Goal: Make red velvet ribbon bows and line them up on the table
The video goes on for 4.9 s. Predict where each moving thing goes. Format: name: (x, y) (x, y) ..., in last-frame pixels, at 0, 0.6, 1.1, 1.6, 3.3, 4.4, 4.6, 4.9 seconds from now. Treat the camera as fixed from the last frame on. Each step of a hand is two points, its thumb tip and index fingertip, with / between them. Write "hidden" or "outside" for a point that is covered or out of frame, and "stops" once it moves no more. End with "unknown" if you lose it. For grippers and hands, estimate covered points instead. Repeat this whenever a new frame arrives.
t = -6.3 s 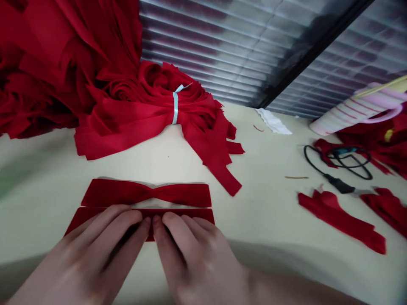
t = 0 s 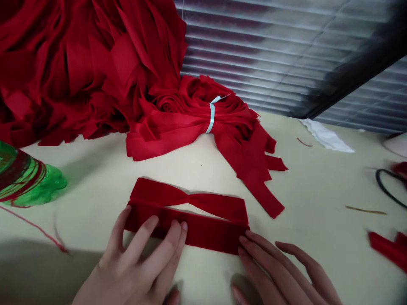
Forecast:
left hand: (183, 279)/(184, 234) (181, 278)/(185, 233) (186, 283)/(188, 238) (185, 279)/(185, 241) (176, 265)/(182, 241) (167, 233)/(173, 240) (169, 231)/(175, 238) (161, 227)/(173, 232)

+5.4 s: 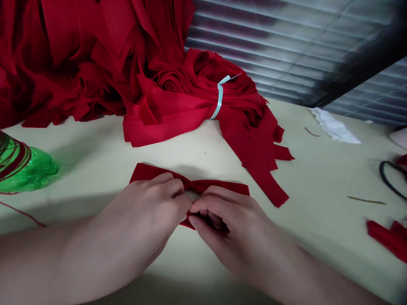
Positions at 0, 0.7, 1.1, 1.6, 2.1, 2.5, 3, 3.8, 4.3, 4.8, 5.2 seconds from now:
red velvet ribbon strip: (189, 218) (193, 218) (192, 218) (192, 217) (193, 220) (195, 220) (192, 218) (191, 218) (197, 219) stops
left hand: (173, 212)/(185, 215) (168, 222)/(185, 228) (155, 222)/(175, 227) (164, 216)/(177, 228) (173, 222)/(178, 229) (170, 222)/(184, 227) (161, 219)/(186, 220) (164, 224)/(185, 222) (163, 226)/(190, 215) (158, 229)/(165, 225) (159, 224)/(181, 214)
right hand: (196, 213)/(196, 224) (215, 221)/(199, 223) (196, 213)/(196, 221) (208, 214)/(199, 228) (201, 211)/(200, 227) (197, 220)/(199, 229) (200, 216)/(197, 227) (204, 216)/(197, 228) (214, 225)/(206, 233) (213, 220)/(214, 230) (234, 222)/(235, 231)

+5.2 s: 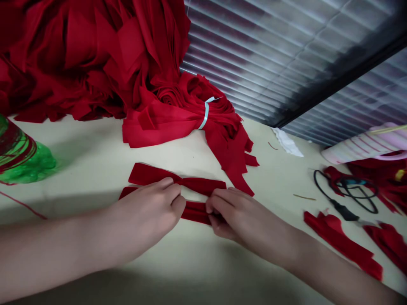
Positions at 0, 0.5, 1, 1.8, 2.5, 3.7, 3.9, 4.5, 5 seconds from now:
left hand: (154, 215)/(172, 206) (157, 212)/(169, 212) (162, 209)/(171, 217) (176, 202)/(177, 218) (168, 203)/(174, 223) (170, 208)/(176, 221) (169, 207)/(177, 220) (175, 206)/(177, 215) (172, 204)/(173, 215)
right hand: (215, 213)/(215, 219) (185, 213)/(186, 215) (188, 215)/(184, 222) (191, 216)/(184, 221) (189, 211)/(184, 217) (186, 212)/(184, 217) (184, 211)/(180, 214) (187, 209)/(181, 216) (186, 211)/(180, 217)

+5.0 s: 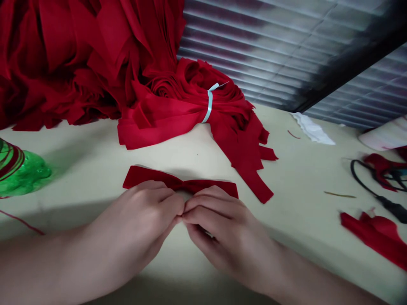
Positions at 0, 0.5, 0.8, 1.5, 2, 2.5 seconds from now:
red velvet ribbon strip: (182, 218) (183, 218) (183, 219) (186, 222) (189, 239) (179, 238)
left hand: (172, 211)/(175, 223) (176, 217)/(173, 227) (179, 216)/(173, 229) (179, 220)/(182, 231) (188, 238)/(185, 249) (174, 237)/(168, 254)
right hand: (188, 220)/(182, 226) (188, 216)/(187, 229) (188, 216)/(186, 230) (195, 221)/(200, 225) (203, 238)/(219, 251) (192, 235)/(186, 249)

